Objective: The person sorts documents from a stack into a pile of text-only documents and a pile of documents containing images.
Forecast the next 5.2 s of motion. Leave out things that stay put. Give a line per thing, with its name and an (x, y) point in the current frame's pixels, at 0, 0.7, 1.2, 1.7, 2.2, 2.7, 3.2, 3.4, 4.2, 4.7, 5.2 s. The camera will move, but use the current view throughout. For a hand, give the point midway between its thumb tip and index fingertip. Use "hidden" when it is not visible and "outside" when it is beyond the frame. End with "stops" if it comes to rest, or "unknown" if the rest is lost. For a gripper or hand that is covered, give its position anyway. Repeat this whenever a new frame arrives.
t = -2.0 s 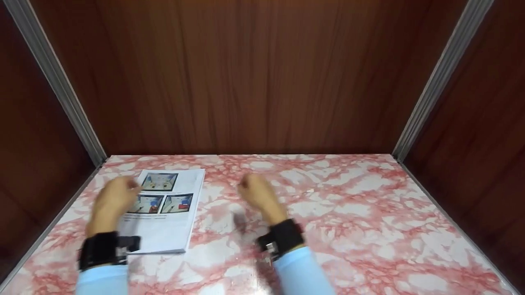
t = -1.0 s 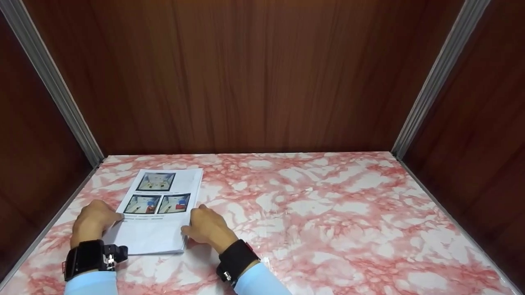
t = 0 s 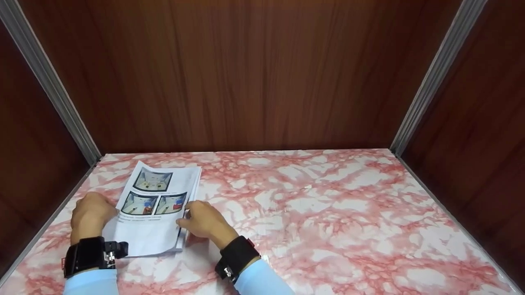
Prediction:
sheet with three photos: (155, 209) (162, 204) (172, 198) (206, 198) (239, 198) (240, 203) stops
left hand: (118, 210) (128, 205) (139, 198) unknown
right hand: (187, 218) (200, 214) (211, 209) unknown

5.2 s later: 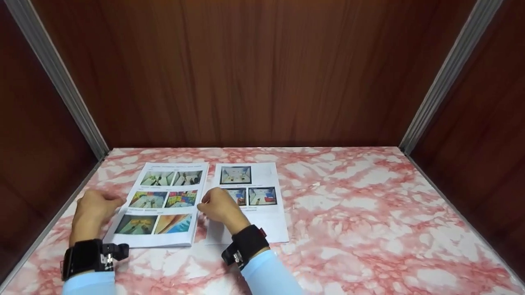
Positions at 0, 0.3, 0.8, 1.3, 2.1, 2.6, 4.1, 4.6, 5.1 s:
sheet with six colorful photos: (164, 202) (164, 201) (165, 201) (164, 202) (164, 203) (167, 201) (243, 186) (246, 192) (246, 195)
left hand: (125, 197) (128, 202) (124, 209) (124, 207) (127, 203) (130, 207) (207, 186) (212, 195) (213, 198)
right hand: (206, 204) (206, 211) (202, 214) (201, 217) (197, 210) (207, 209) (277, 189) (282, 197) (283, 203)

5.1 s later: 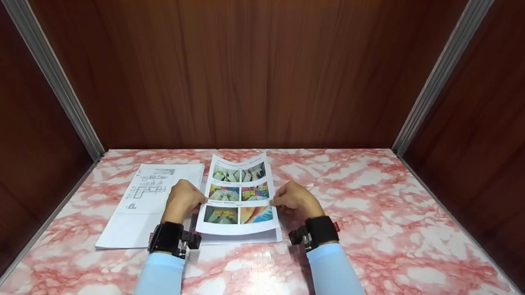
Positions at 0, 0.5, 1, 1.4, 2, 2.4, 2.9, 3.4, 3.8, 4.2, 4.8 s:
left hand: (207, 199) (209, 201) (209, 204) (209, 204) (209, 206) (207, 205) (207, 206) (208, 199) (207, 191) (181, 178) (125, 198)
right hand: (276, 203) (279, 207) (279, 209) (280, 208) (281, 210) (281, 209) (282, 206) (282, 199) (280, 190) (252, 180) (197, 205)

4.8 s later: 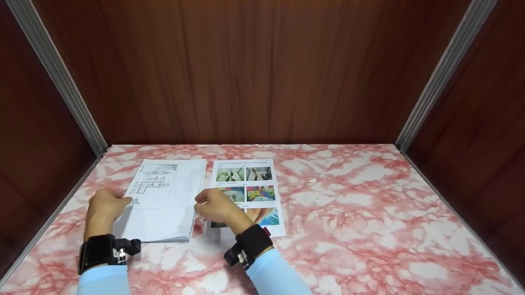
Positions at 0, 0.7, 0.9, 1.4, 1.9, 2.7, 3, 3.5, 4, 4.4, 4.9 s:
white sheet with line diagram: (163, 198) (163, 199) (163, 199) (164, 200) (167, 200) (168, 201) (167, 204) (170, 201) (187, 182) (238, 170) (300, 174)
left hand: (129, 193) (132, 196) (131, 195) (134, 196) (139, 201) (141, 197) (140, 198) (144, 196) (159, 181) (208, 168) (270, 170)
right hand: (201, 201) (193, 208) (191, 205) (194, 199) (201, 206) (204, 209) (204, 209) (209, 207) (227, 192) (277, 180) (334, 183)

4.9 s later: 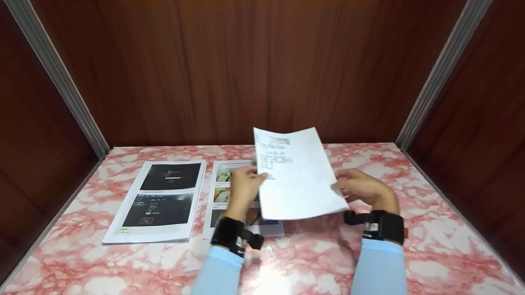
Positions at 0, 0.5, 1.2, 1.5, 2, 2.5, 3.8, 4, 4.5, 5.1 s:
white sheet with line diagram: (298, 174) (318, 184) (321, 191) stops
left hand: (269, 170) (291, 186) (299, 197) (298, 199) (297, 198) (296, 186) (170, 171) (156, 183) (137, 200) (134, 203)
right hand: (333, 182) (357, 192) (364, 197) (366, 199) (363, 200) (375, 183) (231, 169) (205, 190) (193, 202) (191, 206)

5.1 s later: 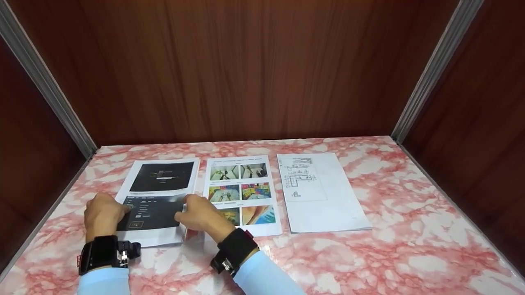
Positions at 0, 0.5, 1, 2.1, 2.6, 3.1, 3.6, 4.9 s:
sheet with two dark screenshots: (157, 197) (158, 197) (160, 200) (201, 179) (236, 179) (239, 185) (239, 187) (240, 192)
left hand: (124, 205) (123, 200) (125, 202) (167, 183) (203, 183) (208, 187) (207, 190) (206, 192)
right hand: (185, 207) (189, 200) (189, 209) (237, 189) (275, 186) (278, 189) (276, 192) (280, 194)

